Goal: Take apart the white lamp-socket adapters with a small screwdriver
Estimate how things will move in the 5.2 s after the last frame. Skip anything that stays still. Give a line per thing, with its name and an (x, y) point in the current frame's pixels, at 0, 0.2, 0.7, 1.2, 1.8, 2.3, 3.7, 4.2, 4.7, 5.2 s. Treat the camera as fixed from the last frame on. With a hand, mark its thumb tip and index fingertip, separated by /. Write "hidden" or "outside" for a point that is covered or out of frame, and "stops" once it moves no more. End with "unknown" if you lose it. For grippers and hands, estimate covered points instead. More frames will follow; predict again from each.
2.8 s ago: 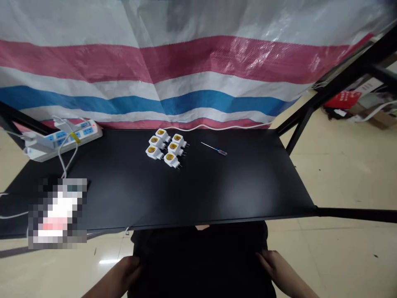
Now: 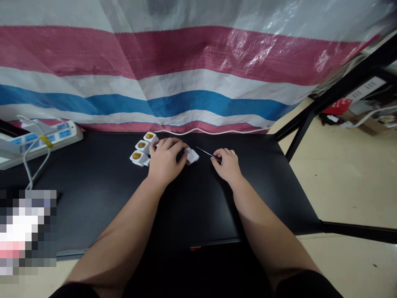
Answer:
small screwdriver: (210, 155) (210, 155) (213, 154) (221, 147) (225, 150) (226, 148) (216, 154) (213, 154) (214, 154) (219, 157)
white lamp-socket adapter: (191, 156) (201, 165) (202, 171) (200, 173) (205, 173) (208, 172) stops
left hand: (186, 154)/(188, 148) (200, 171)/(202, 159) (197, 177)/(209, 162) (198, 175)/(203, 162) (199, 176)/(203, 159) (207, 180)/(208, 163) (207, 182)/(211, 165) (206, 182)/(209, 169) (208, 184)/(211, 168) (209, 183)/(211, 168)
right hand: (213, 158)/(213, 156) (213, 158)/(213, 156) (219, 149)/(216, 151) (223, 144)/(223, 143) (229, 139)/(230, 137) (228, 137)/(230, 137) (214, 146)/(219, 145) (206, 156)/(207, 153) (216, 145)/(214, 144) (228, 142)/(221, 154)

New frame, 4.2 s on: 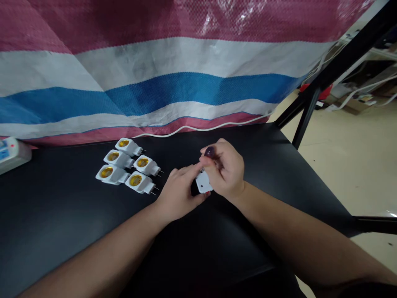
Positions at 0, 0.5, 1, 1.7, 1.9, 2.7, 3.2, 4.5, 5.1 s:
small screwdriver: (209, 155) (209, 157) (218, 160) (220, 160) (217, 162) (219, 160) (235, 152) (216, 166) (209, 171)
left hand: (205, 192)/(207, 175) (208, 194)/(209, 173) (209, 193)/(209, 173) (210, 194)/(212, 172) (210, 194)/(212, 173) (210, 194)/(212, 173) (208, 188)/(215, 166) (209, 188)/(213, 176) (210, 188)/(209, 180)
right hand: (200, 159)/(201, 155) (213, 141)/(209, 140) (231, 133)/(221, 152) (232, 137)/(227, 148) (227, 143)/(223, 151) (232, 142)/(225, 151) (278, 113)/(246, 142) (221, 155)/(215, 156) (218, 159)/(210, 164)

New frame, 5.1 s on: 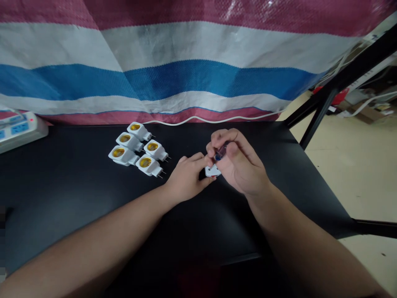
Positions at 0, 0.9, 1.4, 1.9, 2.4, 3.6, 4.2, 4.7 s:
right hand: (230, 143)/(221, 149) (240, 137)/(226, 152) (235, 135)/(218, 144) (243, 132)/(224, 151) (244, 134)/(223, 150) (243, 133)/(222, 150) (245, 136)/(230, 150) (239, 136)/(227, 153)

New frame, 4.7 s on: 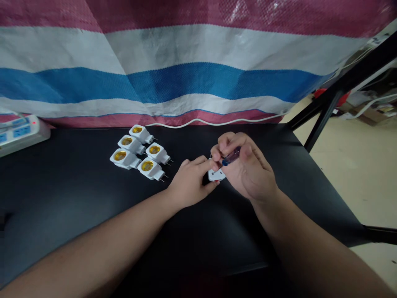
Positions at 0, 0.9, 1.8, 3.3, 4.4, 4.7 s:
small screwdriver: (227, 161) (243, 151) (229, 157) (238, 152) (240, 149) (236, 150)
left hand: (216, 181)/(218, 172) (216, 180)/(221, 168) (215, 180)/(224, 163) stops
right hand: (246, 140)/(233, 157) (279, 118)/(250, 145) (236, 141)/(227, 142) (259, 119)/(246, 144) (261, 121)/(247, 136) (255, 121)/(240, 139)

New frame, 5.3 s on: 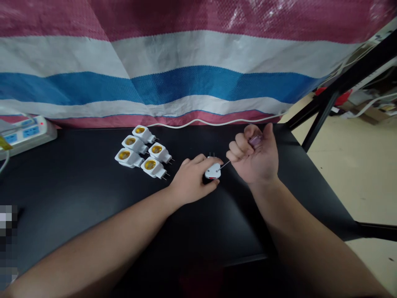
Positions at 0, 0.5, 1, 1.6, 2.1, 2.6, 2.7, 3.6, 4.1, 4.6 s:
small screwdriver: (242, 151) (229, 146) (230, 156) stops
white lamp-socket adapter: (213, 171) (206, 159) (206, 154) (211, 157) (208, 154) (199, 153) (199, 152) (208, 153) stops
white adapter back cover: hidden hidden hidden (217, 151) (224, 137) (218, 151) (217, 153) (215, 163) stops
left hand: (216, 180)/(222, 165) (211, 167)/(218, 154) (207, 162)/(203, 148) (215, 165)/(212, 150) (210, 162)/(198, 152) (204, 160)/(199, 145) (205, 160)/(199, 145) (213, 156)/(210, 151) (214, 156)/(212, 155) (214, 158)/(207, 160)
right hand: (271, 114)/(249, 138) (223, 146)/(222, 145) (212, 159)/(214, 141) (215, 159)/(214, 147) (222, 142)/(226, 139) (215, 158)/(219, 152) (215, 157)/(216, 151) (213, 154)/(210, 147) (213, 153)/(206, 150) (214, 152)/(208, 152)

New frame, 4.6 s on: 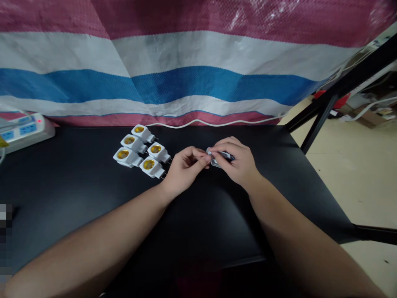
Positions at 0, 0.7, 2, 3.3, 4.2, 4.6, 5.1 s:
white lamp-socket adapter: (208, 156) (209, 156) (208, 151) (205, 148) (208, 152) stops
left hand: (213, 159)/(206, 161) (214, 160)/(204, 161) (206, 152)/(203, 143) (207, 157)/(194, 149) (212, 162)/(202, 152) stops
right hand: (214, 152)/(207, 153) (214, 154)/(209, 154) (215, 152)/(213, 145) (213, 156)/(220, 155) (217, 150)/(217, 152) (216, 152)/(214, 153) (215, 152)/(213, 152)

